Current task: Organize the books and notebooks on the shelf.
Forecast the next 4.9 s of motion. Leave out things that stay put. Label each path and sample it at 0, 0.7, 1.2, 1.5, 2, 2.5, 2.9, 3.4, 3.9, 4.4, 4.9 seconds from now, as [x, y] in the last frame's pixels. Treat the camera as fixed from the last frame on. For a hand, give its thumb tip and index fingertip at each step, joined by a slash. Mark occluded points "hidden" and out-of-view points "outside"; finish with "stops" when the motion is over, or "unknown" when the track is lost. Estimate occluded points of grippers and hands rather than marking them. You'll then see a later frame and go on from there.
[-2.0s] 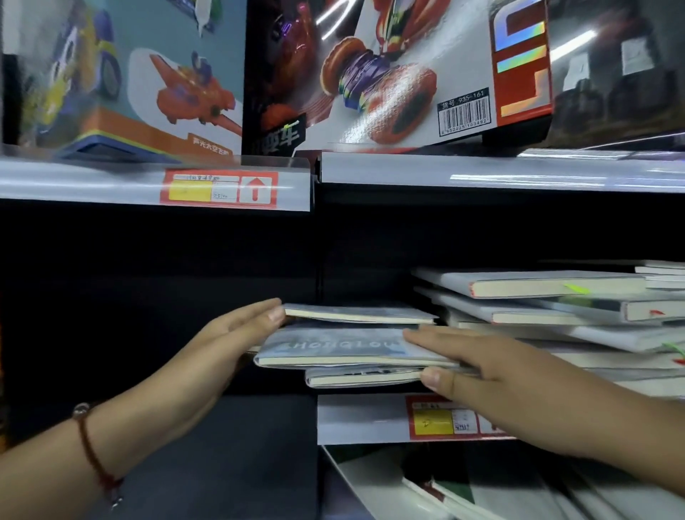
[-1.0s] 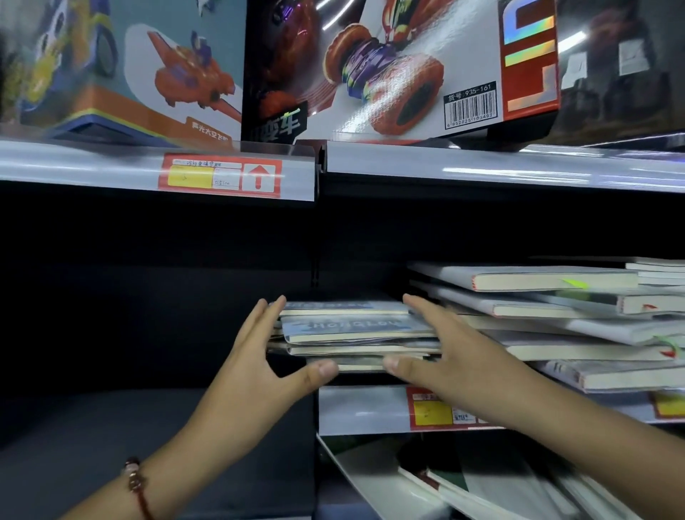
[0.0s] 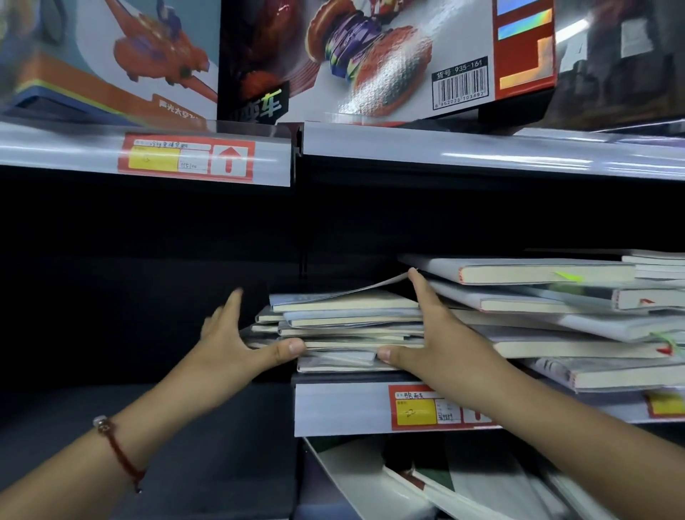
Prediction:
stack of thin blue notebooks: [342, 332] [346, 331] [353, 332] [351, 333] [358, 333] [360, 333] [364, 334] [365, 335] [357, 330] [358, 330] [367, 331]
left hand: [306, 344]/[245, 279] [313, 343]/[268, 301] [323, 334]/[237, 293] [258, 262]/[308, 302] [284, 266]/[322, 311] [339, 387]/[291, 275] [333, 376]/[317, 284] [324, 374]/[334, 285] [325, 370]/[324, 282] [347, 332]/[272, 274] [326, 315]/[295, 284]
right hand: [376, 348]/[408, 259] [385, 342]/[418, 268] [396, 340]/[421, 273] [399, 328]/[427, 274] [394, 340]/[421, 282] [419, 357]/[415, 288] [416, 353]/[403, 292] [413, 355]/[401, 293] [407, 351]/[404, 300] [395, 345]/[426, 271] [433, 357]/[431, 277]

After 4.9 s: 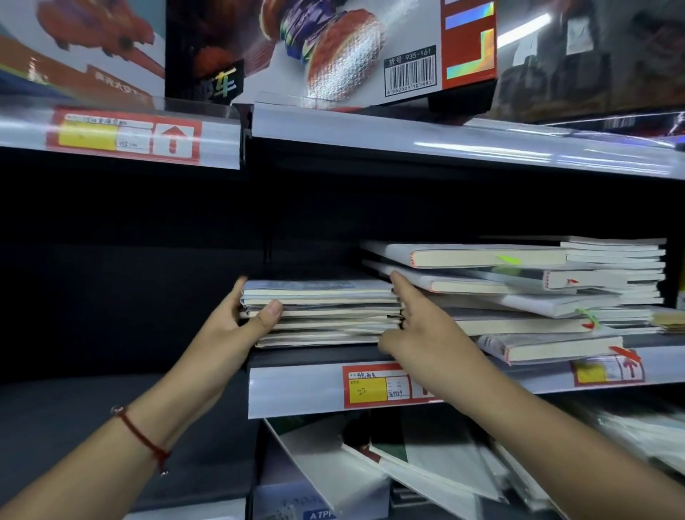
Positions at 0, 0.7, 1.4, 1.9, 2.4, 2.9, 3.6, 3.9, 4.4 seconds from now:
stack of thin blue notebooks: [323, 314] [321, 313] [321, 313] [319, 311] [308, 312] [311, 308] [316, 311] [328, 312] [331, 316]
left hand: [280, 299]/[255, 270] [303, 350]/[298, 309] [298, 332]/[288, 305] [262, 317]/[255, 292] [272, 345]/[277, 306] [289, 332]/[279, 300] [286, 303]/[282, 281] [269, 250]/[294, 272] [319, 282]/[289, 242]
right hand: [384, 337]/[385, 261] [383, 338]/[396, 295] [371, 315]/[396, 283] [375, 316]/[390, 288] [310, 324]/[314, 280] [283, 327]/[288, 268] [330, 303]/[322, 268] [379, 322]/[385, 273] [394, 350]/[386, 313]

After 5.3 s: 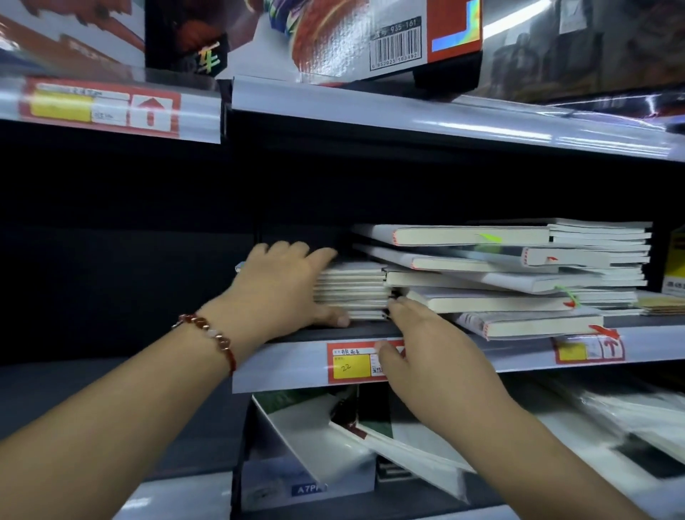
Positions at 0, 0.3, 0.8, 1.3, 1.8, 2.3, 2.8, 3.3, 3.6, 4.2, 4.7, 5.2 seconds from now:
stack of thick notebooks with ribbon bookmarks: [478, 280] [478, 280] [478, 280] [478, 280] [478, 280] [478, 280] [494, 280] [506, 281] [510, 282] [512, 281] [495, 278] [468, 281]
left hand: [354, 316]/[335, 246] [288, 312]/[253, 250] [274, 314]/[273, 276] [266, 254]/[245, 257] [292, 314]/[278, 276] [363, 266]/[354, 195] [490, 253]/[428, 187] [536, 245]/[448, 198] [537, 248]/[465, 201] [561, 268]/[476, 200] [493, 288]/[456, 208] [444, 276]/[433, 221]
right hand: [377, 331]/[381, 294] [349, 302]/[388, 286] [356, 303]/[372, 296] [349, 305]/[379, 286] [342, 304]/[372, 278] [420, 306]/[416, 293] [585, 251]/[579, 220] [577, 245]/[553, 242] [570, 237]/[549, 226] [555, 246]/[547, 224] [550, 274]/[548, 210] [517, 277]/[514, 216]

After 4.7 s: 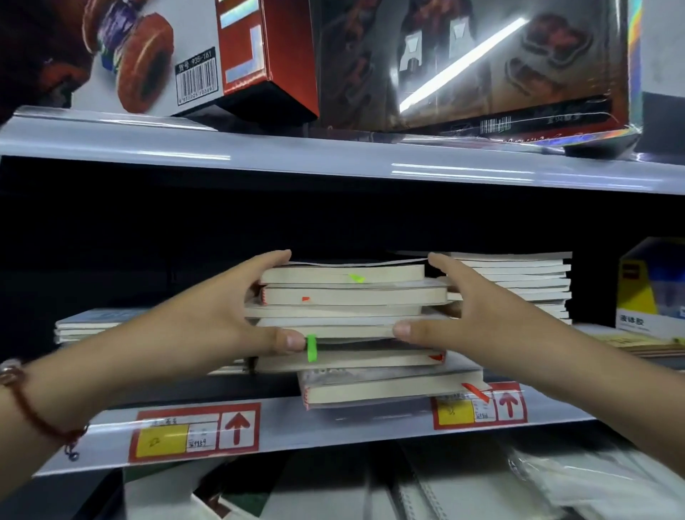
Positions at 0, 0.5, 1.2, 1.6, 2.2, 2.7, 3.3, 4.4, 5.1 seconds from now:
stack of thick notebooks with ribbon bookmarks: [353, 327] [346, 327] [355, 325] [357, 320] [352, 316] [350, 314] [353, 316] [334, 315] [323, 312]
left hand: [309, 347]/[300, 248] [301, 325]/[297, 261] [382, 385]/[362, 296] [359, 373]/[346, 282] [310, 355]/[325, 259] [338, 342]/[328, 251] [334, 319]/[309, 232] [276, 266]/[266, 271] [381, 348]/[392, 273]
right hand: [394, 326]/[422, 246] [385, 324]/[401, 251] [419, 393]/[428, 292] [402, 362]/[417, 286] [377, 346]/[395, 286] [390, 333]/[396, 277] [406, 258]/[387, 275] [396, 243]/[365, 278] [395, 239]/[366, 274]

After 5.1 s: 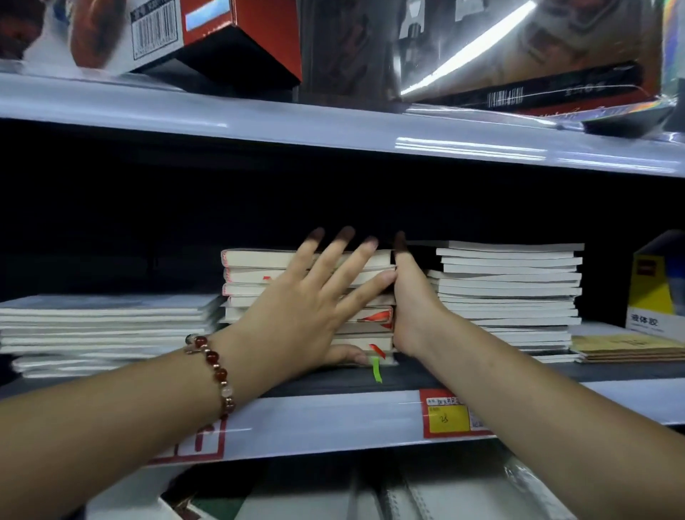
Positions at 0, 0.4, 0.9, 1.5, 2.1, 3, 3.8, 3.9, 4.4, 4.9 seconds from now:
left hand: [369, 346]/[384, 264] [347, 342]/[370, 272] [307, 340]/[342, 291] [264, 338]/[295, 279] [230, 285]/[222, 262] [216, 239]/[255, 262] [358, 322]/[307, 209] [373, 344]/[337, 226] [365, 328]/[313, 221] [290, 292]/[217, 232]
right hand: [389, 226]/[358, 265] [395, 248]/[367, 276] [395, 252]/[362, 281] [369, 309]/[372, 282] [381, 287]/[366, 296] [387, 242]/[360, 260] [366, 288]/[369, 281] [364, 331]/[358, 314] [361, 320]/[366, 323] [368, 304]/[364, 317]

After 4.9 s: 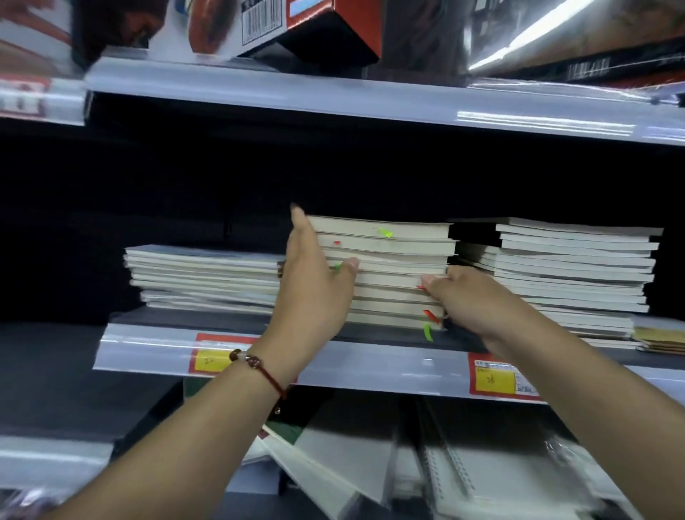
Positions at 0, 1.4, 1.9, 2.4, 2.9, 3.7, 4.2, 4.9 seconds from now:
stack of thin white notebooks: [570, 283] [536, 284] [509, 277] [504, 278] [502, 266] [502, 266] hidden hidden
left hand: [354, 254]/[294, 198] [542, 232]/[468, 220] [543, 244]/[471, 218] [553, 285]/[510, 225] [552, 427]/[558, 362] outside outside outside
right hand: [422, 272]/[417, 285] [671, 241]/[677, 239] [615, 274]/[631, 244] [655, 291]/[633, 260] outside outside outside outside

